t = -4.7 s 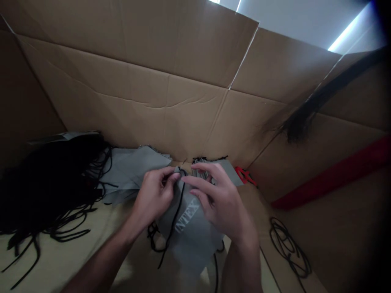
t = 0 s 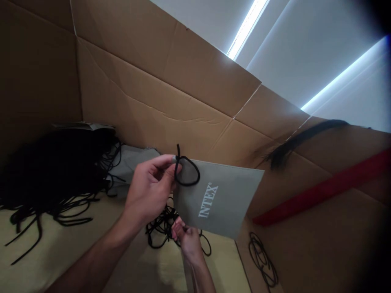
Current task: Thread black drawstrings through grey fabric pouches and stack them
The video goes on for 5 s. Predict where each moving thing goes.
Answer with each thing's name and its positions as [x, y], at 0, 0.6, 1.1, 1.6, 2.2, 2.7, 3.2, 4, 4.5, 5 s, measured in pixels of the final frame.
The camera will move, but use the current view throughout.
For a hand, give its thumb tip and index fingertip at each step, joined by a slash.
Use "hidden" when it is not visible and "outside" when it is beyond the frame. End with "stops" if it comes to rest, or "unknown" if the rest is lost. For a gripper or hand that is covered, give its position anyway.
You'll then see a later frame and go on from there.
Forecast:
grey INTEX fabric pouch: [215, 198] [174, 154] [144, 127] [149, 132] [151, 137] [160, 127] [154, 129] [171, 139] [196, 156] [191, 190]
black drawstring: [186, 169] [128, 127] [175, 176] [189, 184] [195, 181] [192, 178] [193, 174] [198, 174] [223, 177] [225, 182]
left hand: [195, 169]/[185, 172] [140, 132]/[134, 147] [128, 142]/[127, 138] [147, 148]/[143, 147] [151, 148]/[147, 147] [143, 149]/[142, 146] [144, 149]/[143, 146] [152, 144]/[152, 146] [171, 163]/[166, 164] unknown
right hand: [174, 219]/[173, 231] [184, 231]/[187, 239] [197, 224]/[197, 226] [191, 186]/[192, 181] [194, 177]/[193, 178] [198, 176]/[198, 180] [196, 174]/[196, 171] [205, 173]/[205, 177] [228, 179]/[228, 180] [231, 180]/[232, 182]

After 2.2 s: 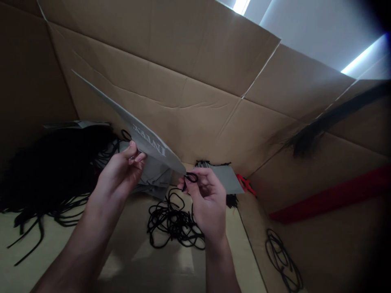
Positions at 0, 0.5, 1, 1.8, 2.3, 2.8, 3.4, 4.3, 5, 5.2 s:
grey INTEX fabric pouch: [136, 130] [146, 117] [138, 121] [158, 130] [192, 148] [189, 188] [189, 177] [188, 177] [189, 174] [191, 175]
black drawstring: [190, 178] [186, 175] [189, 170] [194, 170] [226, 172] [230, 177] [229, 177] [229, 177] [230, 174] [236, 174]
left hand: [138, 143]/[131, 143] [130, 145]/[125, 141] [131, 145]/[125, 142] [138, 138]/[136, 140] [161, 159]/[156, 160] unknown
right hand: [187, 174]/[187, 175] [192, 173]/[193, 178] [190, 171]/[192, 166] [202, 169]/[203, 172] [233, 174]/[234, 175] [238, 175]/[239, 176] [238, 176]/[239, 175] [241, 172]/[238, 179] [245, 172]/[242, 179] [256, 172]/[252, 180]

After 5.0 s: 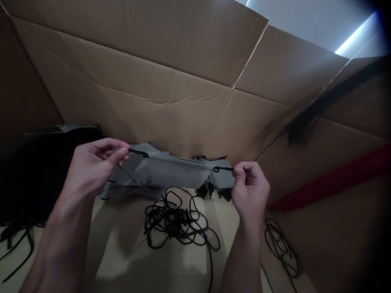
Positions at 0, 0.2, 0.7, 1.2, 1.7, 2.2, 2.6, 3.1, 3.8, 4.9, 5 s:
grey INTEX fabric pouch: [179, 172] [181, 173] [191, 196] [202, 207] [199, 212] [192, 204] [191, 202] [190, 209] [188, 189] [173, 217] [173, 218]
black drawstring: [221, 168] [228, 168] [205, 175] [205, 168] [199, 181] [203, 176] [205, 178] [210, 181] [181, 192] [191, 191] [191, 191]
left hand: [129, 150]/[129, 147] [122, 149]/[123, 145] [156, 166]/[155, 162] [200, 184]/[201, 186] [195, 184]/[197, 187] [188, 177]/[192, 179] [188, 179]/[192, 181] [189, 182]/[195, 188] [183, 181]/[184, 181] [199, 202]/[192, 190] [197, 202]/[191, 190]
right hand: [238, 165]/[235, 173] [248, 164]/[246, 173] [219, 164]/[218, 175] [219, 167]/[215, 164] [204, 178]/[202, 178] [219, 174]/[217, 173] [224, 173]/[219, 176] [231, 170]/[227, 178] [195, 187]/[194, 198] [195, 176]/[195, 186] [196, 177]/[196, 187]

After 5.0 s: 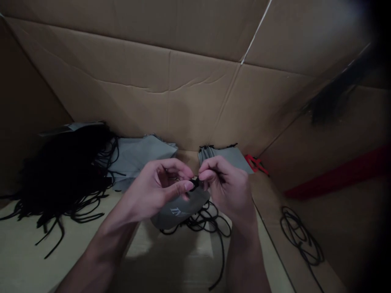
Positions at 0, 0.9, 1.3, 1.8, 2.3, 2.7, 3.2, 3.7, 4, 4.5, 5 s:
grey INTEX fabric pouch: [177, 208] [185, 201] [190, 193] [190, 196] [189, 187] [189, 191] [187, 198] [192, 193] [193, 190] [190, 192] [189, 181]
black drawstring: [195, 181] [196, 174] [192, 171] [190, 168] [191, 166] [190, 167] [195, 169] [196, 168] [194, 168] [194, 166] [188, 166]
left hand: [201, 192]/[195, 180] [204, 191]/[191, 177] [201, 186]/[187, 171] [195, 171]/[180, 167] [191, 167]/[176, 166] [190, 165]/[174, 163] [194, 169]/[193, 170] [197, 171]/[194, 172] [192, 169]/[193, 173] [197, 169]/[193, 168] [185, 162]/[183, 167]
right hand: [199, 166]/[201, 176] [200, 166]/[202, 166] [195, 172]/[194, 171] [199, 168]/[189, 166] [196, 169]/[191, 169] [193, 169]/[193, 167] [194, 173]/[203, 164] [197, 170]/[203, 167] [196, 172]/[198, 170] [197, 170]/[198, 168] [196, 169]/[193, 169]

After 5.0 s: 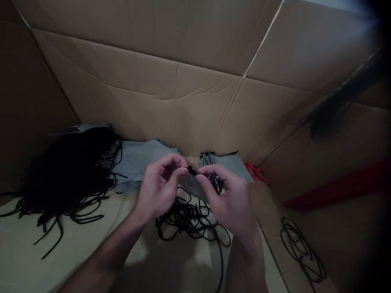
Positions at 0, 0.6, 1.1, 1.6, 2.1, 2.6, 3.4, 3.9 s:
grey INTEX fabric pouch: [192, 186] [193, 193] [195, 189] [205, 201] [197, 216] [203, 218] [192, 209] [194, 216]
black drawstring: [192, 171] [190, 162] [194, 164] [203, 177] [207, 182] [206, 181] [204, 182] [204, 188]
left hand: [189, 167]/[187, 172] [183, 162]/[181, 164] [192, 169]/[199, 169] [199, 180]/[202, 182] [198, 185]/[199, 191] [202, 185]/[205, 183] [197, 182]/[199, 187] [196, 184]/[198, 190]
right hand: [199, 175]/[196, 175] [201, 173]/[200, 179] [201, 175]/[196, 170] [211, 174]/[212, 181] [214, 175]/[217, 180] [208, 180]/[209, 185] [214, 175]/[216, 181] [192, 194]/[202, 187]

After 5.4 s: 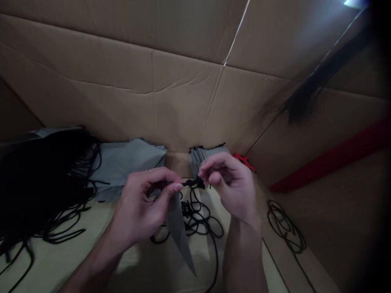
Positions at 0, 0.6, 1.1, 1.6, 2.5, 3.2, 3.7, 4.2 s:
grey INTEX fabric pouch: [178, 228] [173, 222] [171, 224] [168, 232] [165, 229] [176, 211] [176, 223] [179, 217]
black drawstring: [192, 182] [185, 186] [185, 179] [189, 179] [182, 185] [194, 182] [194, 183] [190, 192]
right hand: [198, 176]/[199, 171] [174, 209]/[190, 189] [194, 169]/[194, 178] [198, 165]/[197, 175] [177, 197]/[186, 186] [201, 165]/[201, 178] [191, 207]/[190, 178] [191, 208]/[197, 193]

